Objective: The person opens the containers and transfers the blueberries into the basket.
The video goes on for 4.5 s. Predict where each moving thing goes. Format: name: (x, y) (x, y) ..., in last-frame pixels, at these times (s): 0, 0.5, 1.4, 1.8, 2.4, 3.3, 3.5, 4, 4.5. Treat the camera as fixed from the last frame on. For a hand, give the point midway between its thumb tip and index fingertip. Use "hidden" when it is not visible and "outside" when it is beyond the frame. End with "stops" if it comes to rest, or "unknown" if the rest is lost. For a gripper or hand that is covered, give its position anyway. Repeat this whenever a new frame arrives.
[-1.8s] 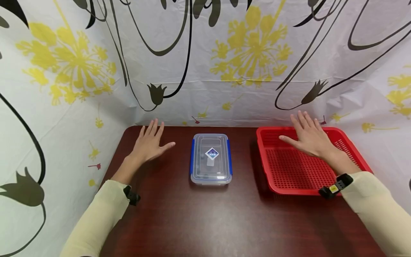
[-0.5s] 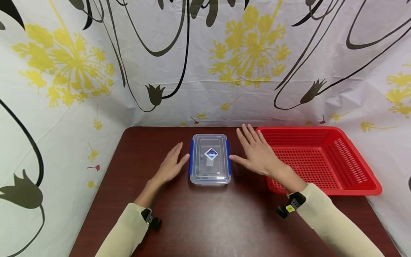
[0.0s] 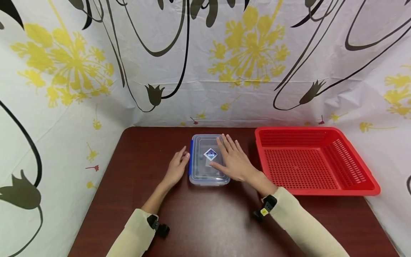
left hand: (191, 150) (193, 152) (193, 152) (193, 152) (193, 152) (192, 156) (193, 151) (209, 152) (218, 158)
right hand: (217, 151) (211, 151) (209, 151) unknown

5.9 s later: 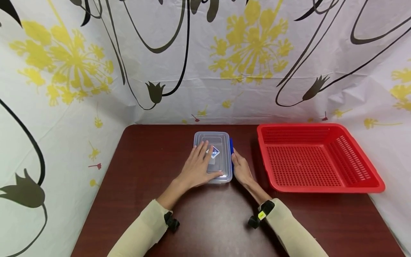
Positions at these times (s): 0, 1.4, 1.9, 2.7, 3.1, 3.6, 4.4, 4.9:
clear plastic lid with diamond label: (212, 156) (212, 155) (212, 156) (210, 152) (200, 147) (180, 145) (160, 156) (159, 162)
right hand: (235, 150) (230, 165) (229, 167) (227, 165) (216, 161) (196, 158) (171, 167) (171, 172)

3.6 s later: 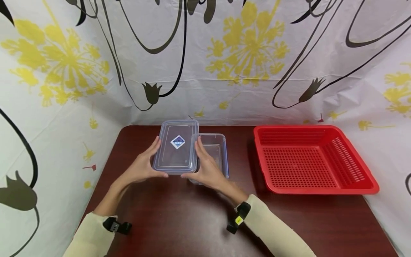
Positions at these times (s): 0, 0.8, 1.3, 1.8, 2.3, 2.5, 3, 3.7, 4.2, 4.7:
clear plastic lid with diamond label: (177, 146) (156, 157) (155, 163) stops
left hand: (168, 158) (146, 167) (146, 173) (147, 175) (147, 172) (149, 170) (157, 167) (175, 163) (189, 163) (197, 163)
right hand: (193, 159) (168, 168) (167, 173) (168, 176) (165, 184) (165, 187) (182, 186) (215, 165) (214, 168) (208, 173)

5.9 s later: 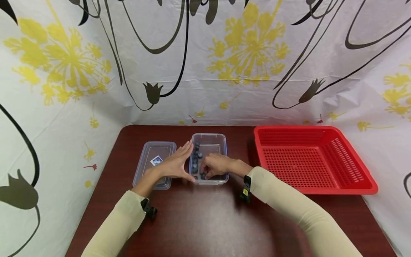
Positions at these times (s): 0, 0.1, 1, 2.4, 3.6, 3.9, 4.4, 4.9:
blueberry: (203, 176) (203, 176) (229, 152) (276, 150) stops
right hand: (207, 177) (207, 176) (233, 155) (280, 153) (246, 140) (228, 146) (209, 162) (202, 175)

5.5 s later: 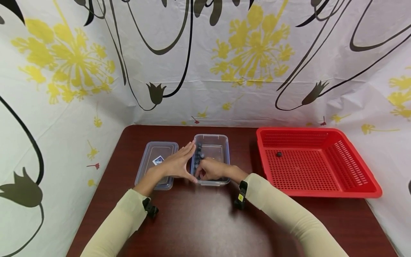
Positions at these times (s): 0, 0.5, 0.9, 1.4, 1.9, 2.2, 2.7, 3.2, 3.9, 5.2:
blueberry: (198, 178) (201, 172) (217, 156) (253, 137) (282, 142) (287, 150) (286, 152) stops
right hand: (203, 178) (206, 173) (221, 158) (257, 140) (287, 143) (291, 151) (290, 154) (282, 141) (230, 149) (202, 173)

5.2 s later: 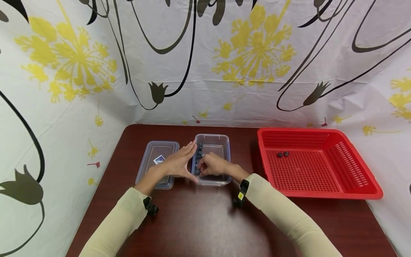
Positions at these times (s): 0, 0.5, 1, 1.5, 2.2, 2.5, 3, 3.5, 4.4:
blueberry: (198, 172) (200, 170) (219, 152) (254, 139) (290, 143) (294, 150) (292, 153) stops
right hand: (203, 173) (204, 171) (224, 154) (258, 142) (294, 145) (297, 153) (298, 154) (292, 140) (228, 145)

